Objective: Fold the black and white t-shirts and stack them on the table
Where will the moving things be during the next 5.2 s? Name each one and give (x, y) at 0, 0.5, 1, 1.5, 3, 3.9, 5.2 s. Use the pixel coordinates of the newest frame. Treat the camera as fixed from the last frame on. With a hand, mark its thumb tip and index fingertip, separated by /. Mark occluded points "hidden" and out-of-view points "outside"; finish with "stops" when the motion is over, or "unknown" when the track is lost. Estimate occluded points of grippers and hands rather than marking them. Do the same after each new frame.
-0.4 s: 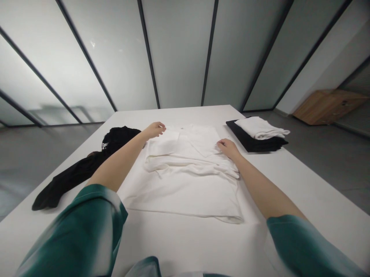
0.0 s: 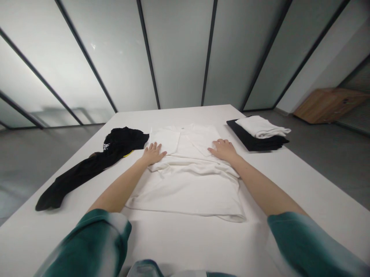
white t-shirt: (188, 168) (187, 162) (186, 162) (186, 158) (186, 147) (186, 153) (186, 156)
left hand: (165, 152)/(160, 145) (168, 148)/(161, 138) (173, 153)/(169, 144) (169, 152)/(165, 143) (177, 147)/(168, 140) (167, 168)/(165, 162) (156, 163)/(153, 165)
right hand: (209, 149)/(212, 145) (205, 141)/(211, 136) (206, 148)/(207, 143) (203, 150)/(207, 141) (196, 147)/(199, 140) (222, 161)/(223, 159) (233, 162)/(228, 160)

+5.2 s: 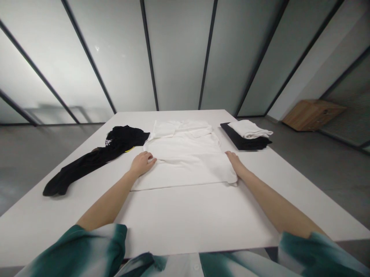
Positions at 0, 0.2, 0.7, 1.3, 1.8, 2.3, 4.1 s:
white t-shirt: (183, 153) (183, 154) (186, 153) (183, 151) (184, 148) (187, 133) (188, 152)
left hand: (155, 159)/(152, 160) (155, 159)/(152, 161) (155, 160)/(152, 160) (152, 161)/(145, 163) (150, 166)/(146, 168) (138, 114)/(142, 116) (141, 152)/(138, 152)
right hand: (225, 160)/(221, 158) (220, 162)/(213, 155) (241, 148)/(242, 147) (238, 149)/(232, 143) (227, 157)/(224, 159) (233, 110)/(226, 114) (230, 152)/(232, 152)

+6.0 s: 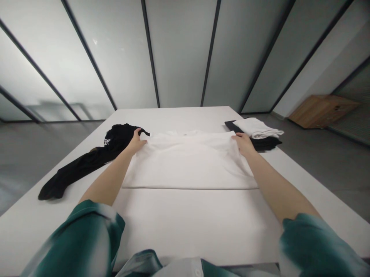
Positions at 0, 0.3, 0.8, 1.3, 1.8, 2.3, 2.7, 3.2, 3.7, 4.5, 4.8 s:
white t-shirt: (189, 159) (189, 160) (188, 149) (185, 155) (185, 152) (189, 164) (189, 165) (189, 163) (193, 142) (190, 102) (184, 146)
left hand: (146, 141)/(144, 132) (147, 139)/(148, 141) (149, 125)/(148, 124) (167, 149)/(165, 140) (174, 153)/(170, 145) (183, 155)/(177, 152) (172, 140)/(166, 138) (172, 135)/(166, 131) (160, 112)/(162, 111) (145, 82)/(157, 94) (148, 149)/(149, 149)

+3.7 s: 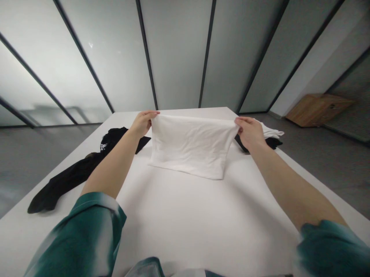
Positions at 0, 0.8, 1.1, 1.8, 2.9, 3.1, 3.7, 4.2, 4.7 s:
white t-shirt: (192, 145) (187, 105) (182, 149) (182, 148) (187, 155) (185, 157) (184, 148) (183, 145) (183, 145)
left hand: (157, 115)/(159, 114) (140, 85)/(154, 97) (146, 154)/(147, 154) (161, 161)/(164, 154) (180, 159)/(176, 147) (188, 162)/(178, 153) (183, 159)/(177, 157) (177, 166)/(179, 162) (173, 163)/(175, 161)
right hand: (233, 120)/(236, 120) (228, 92)/(229, 91) (225, 148)/(224, 148) (211, 157)/(204, 150) (194, 163)/(199, 153) (199, 159)/(200, 156) (196, 171)/(194, 164) (199, 162)/(197, 156) (209, 160)/(200, 153)

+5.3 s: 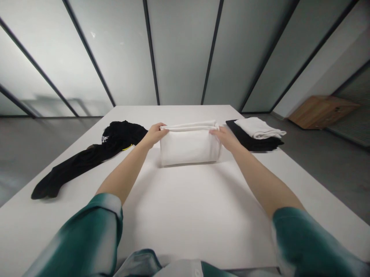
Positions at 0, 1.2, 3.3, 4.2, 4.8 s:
white t-shirt: (190, 143) (186, 151) (261, 117) (258, 126) (260, 128)
left hand: (169, 131)/(168, 130) (176, 169)/(173, 147) (172, 154)/(166, 142) stops
right hand: (210, 133)/(206, 133) (203, 144)/(202, 142) (271, 105)/(276, 107) (267, 132)/(270, 129) (271, 137)/(277, 135)

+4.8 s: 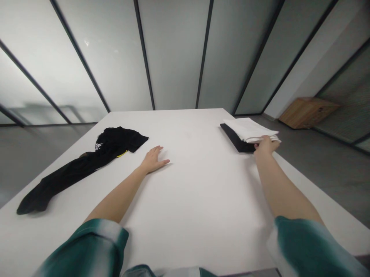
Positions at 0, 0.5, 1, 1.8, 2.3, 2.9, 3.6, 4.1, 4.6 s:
black t-shirt with white and yellow print: (92, 159) (92, 159) (92, 159) (92, 159) (92, 159) (91, 160) (142, 149) (183, 154) (174, 151)
left hand: (168, 160)/(163, 148) (159, 154)/(158, 149) (160, 156)/(159, 150) (160, 156)/(159, 150) (158, 155)/(157, 150) (135, 147)/(124, 144) (173, 152)/(171, 145) (195, 147)/(200, 150) (145, 136)/(148, 135)
right hand: (262, 138)/(268, 135) (216, 141)/(215, 142) (203, 152)/(203, 147) (203, 152)/(202, 147) (203, 152)/(202, 148) (203, 152)/(202, 148) (204, 151)/(203, 147) (226, 141)/(222, 141) (206, 152)/(207, 150)

